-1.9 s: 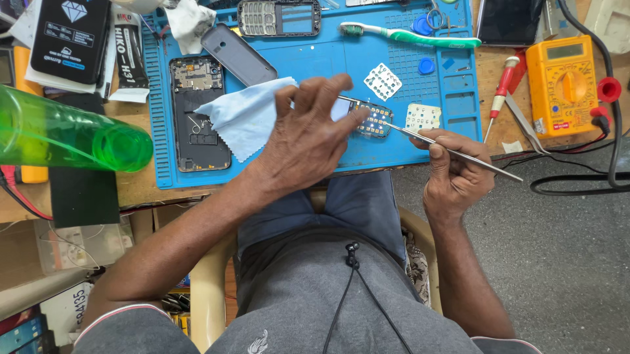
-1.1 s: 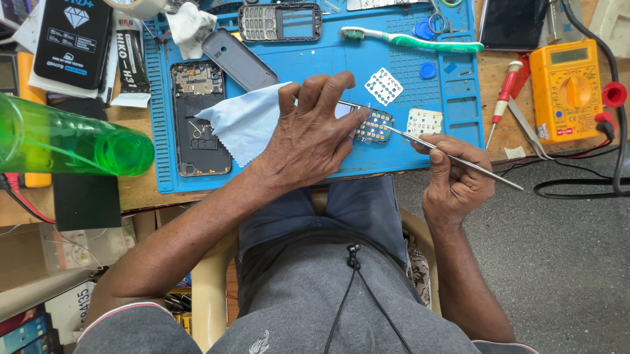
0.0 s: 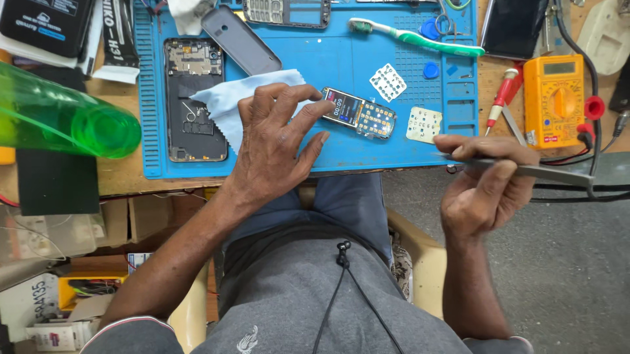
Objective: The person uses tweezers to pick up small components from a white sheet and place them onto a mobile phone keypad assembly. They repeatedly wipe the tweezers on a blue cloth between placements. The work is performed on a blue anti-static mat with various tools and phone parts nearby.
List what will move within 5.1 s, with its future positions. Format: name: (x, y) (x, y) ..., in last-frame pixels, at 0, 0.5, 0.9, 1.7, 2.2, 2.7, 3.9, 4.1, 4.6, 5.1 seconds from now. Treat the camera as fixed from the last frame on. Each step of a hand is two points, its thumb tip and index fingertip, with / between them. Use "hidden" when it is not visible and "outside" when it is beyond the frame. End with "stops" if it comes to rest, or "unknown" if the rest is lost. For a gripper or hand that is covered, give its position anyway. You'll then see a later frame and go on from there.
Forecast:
metal tweezers: (517, 169) (516, 151) (484, 149) (489, 142) (397, 83) (392, 63) (344, 134) (347, 133) (352, 132) (352, 131)
light blue cloth: (236, 101) (236, 101) (236, 101) (236, 101) (236, 101) (236, 101) (240, 114) (248, 112) (236, 116) (233, 122)
left hand: (323, 138)/(330, 106) (352, 157)/(360, 128) (362, 165)/(368, 128) (305, 118)/(307, 104) (262, 149)/(252, 130) (230, 188)/(217, 173) (251, 143)/(256, 132) (259, 142)/(266, 129) (275, 175)/(262, 134) (268, 178)/(259, 150)
right hand: (506, 169)/(483, 149) (547, 153)/(507, 149) (467, 141)/(487, 137) (454, 128)/(465, 120) (363, 84)/(368, 71) (359, 71)/(366, 58) (319, 136)/(324, 121) (324, 135)/(330, 122) (328, 129)/(334, 117) (326, 130)/(334, 117)

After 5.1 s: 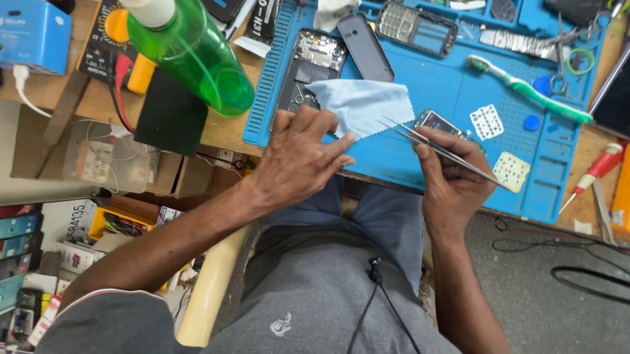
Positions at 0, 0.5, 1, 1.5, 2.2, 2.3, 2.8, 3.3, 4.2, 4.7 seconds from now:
metal tweezers: (446, 154) (420, 170) (409, 170) (409, 171) (410, 171) (411, 171) (427, 164) (432, 166) (432, 164) (420, 166)
left hand: (351, 168)/(352, 140) (345, 146)/(344, 136) (343, 145)/(344, 133) (342, 147)/(339, 142) (338, 151)/(353, 140) (338, 152)/(352, 142) (358, 126)/(361, 121) (359, 160)/(364, 124) (346, 172)/(354, 142) (349, 163)/(350, 145)
right hand: (421, 145)/(434, 136) (394, 156)/(400, 154) (386, 159)/(394, 153) (388, 158)/(396, 154) (390, 158)/(397, 156) (391, 157)/(400, 154) (403, 150)/(413, 148) (408, 153)/(419, 149) (410, 152)/(420, 146) (396, 154)/(404, 150)

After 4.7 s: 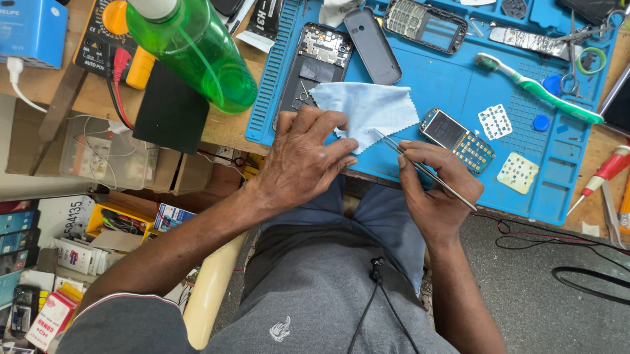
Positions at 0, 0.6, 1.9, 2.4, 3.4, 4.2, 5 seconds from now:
metal tweezers: (426, 170) (423, 171) (431, 169) (438, 169) (438, 168) (431, 179) (409, 192)
left hand: (352, 165)/(354, 147) (354, 154)/(354, 135) (348, 138)/(352, 132) (361, 161)/(365, 127) (352, 184)/(356, 142) (338, 164)/(347, 156) (343, 189)/(354, 159)
right hand: (401, 157)/(410, 153) (399, 158)/(407, 156) (407, 155)/(417, 152) (414, 156)/(427, 152) (416, 155)/(428, 152) (404, 162)/(411, 161) (387, 174)/(391, 176)

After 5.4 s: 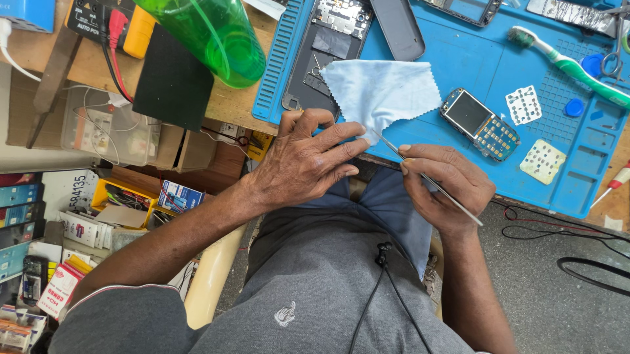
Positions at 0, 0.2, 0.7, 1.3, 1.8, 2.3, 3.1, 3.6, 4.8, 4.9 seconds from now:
metal tweezers: (428, 179) (439, 177) (590, 213) (587, 210) (587, 211) (588, 219) (565, 218) stops
left hand: (355, 178)/(366, 144) (357, 175)/(366, 141) (425, 172)/(443, 150) (488, 179)/(520, 146) (494, 191)/(519, 153) (501, 162)/(515, 149) (497, 141)/(524, 139) (495, 144)/(516, 147) (492, 147)/(513, 147) (495, 150)/(514, 148)
right hand: (405, 159)/(408, 161) (416, 158)/(421, 162) (575, 191)/(591, 194) (566, 186)/(582, 189) (565, 186)/(578, 188) (573, 196)/(583, 198) (543, 197)/(562, 198) (548, 199)/(564, 202) (539, 197)/(559, 199) (544, 197)/(566, 199)

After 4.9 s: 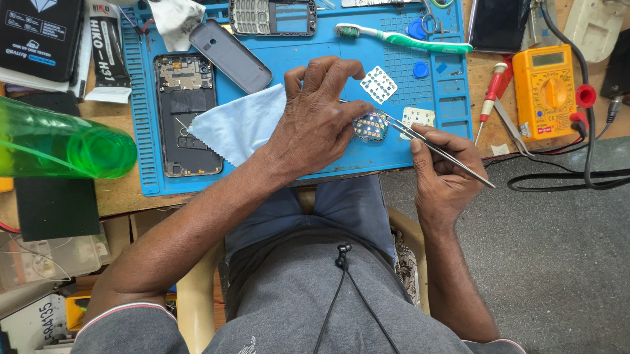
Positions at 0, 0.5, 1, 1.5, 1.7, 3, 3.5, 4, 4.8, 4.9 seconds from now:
metal tweezers: (439, 150) (440, 148) (438, 147) (439, 152) (439, 153) (442, 152) (439, 153) (448, 152) (458, 139) (460, 141)
left hand: (356, 123)/(368, 115) (357, 123)/(371, 114) (362, 124)/(372, 114) (359, 119)/(370, 111) (357, 116)/(369, 110) (360, 122)/(371, 118) (360, 122)/(371, 114) (352, 114)/(371, 103) (375, 73)/(373, 78) (371, 68)/(372, 69)
right hand: (418, 141)/(433, 136) (420, 139)/(435, 133) (419, 138)/(434, 132) (419, 141)/(435, 134) (416, 141)/(432, 135) (422, 142)/(439, 133) (419, 142)/(437, 134) (430, 142)/(448, 134) (439, 130)/(458, 122) (441, 131)/(460, 126)

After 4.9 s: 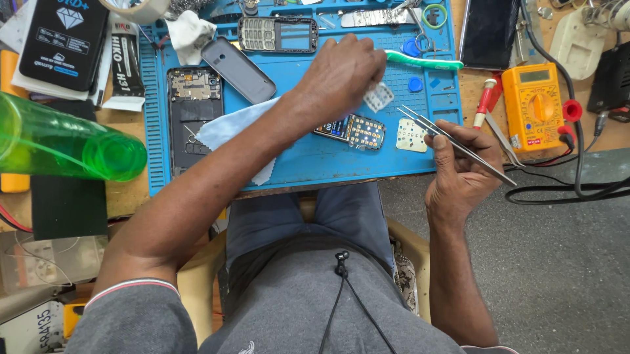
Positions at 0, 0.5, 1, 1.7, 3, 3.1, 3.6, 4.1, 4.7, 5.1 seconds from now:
metal tweezers: (457, 146) (442, 156) (382, 189) (355, 191) (338, 183) (340, 181) (347, 179) (342, 161) (313, 155) (312, 155)
light blue cloth: (232, 128) (232, 128) (232, 128) (232, 128) (232, 128) (232, 128) (232, 128) (232, 128) (232, 128) (219, 138)
white keypad dome sheet: (378, 95) (294, 147) (289, 151) (283, 155) (283, 157) (283, 158) (284, 159) (280, 156) (277, 150) (277, 150)
left hand: (371, 76)/(372, 77) (290, 142)/(287, 129) (268, 163)/(284, 147) (287, 195)/(288, 165) (292, 198)/(293, 167) (291, 198)/(293, 167) (291, 199)/(293, 168) (294, 202)/(287, 164) (251, 188)/(242, 177) (244, 169)/(238, 167)
right hand: (439, 136)/(457, 131) (420, 147)/(439, 140) (360, 187)/(371, 174) (336, 187)/(341, 177) (325, 178)/(321, 172) (324, 177)/(320, 172) (329, 172)/(326, 164) (321, 154)/(322, 146) (290, 152)/(293, 146) (290, 155)/(293, 148)

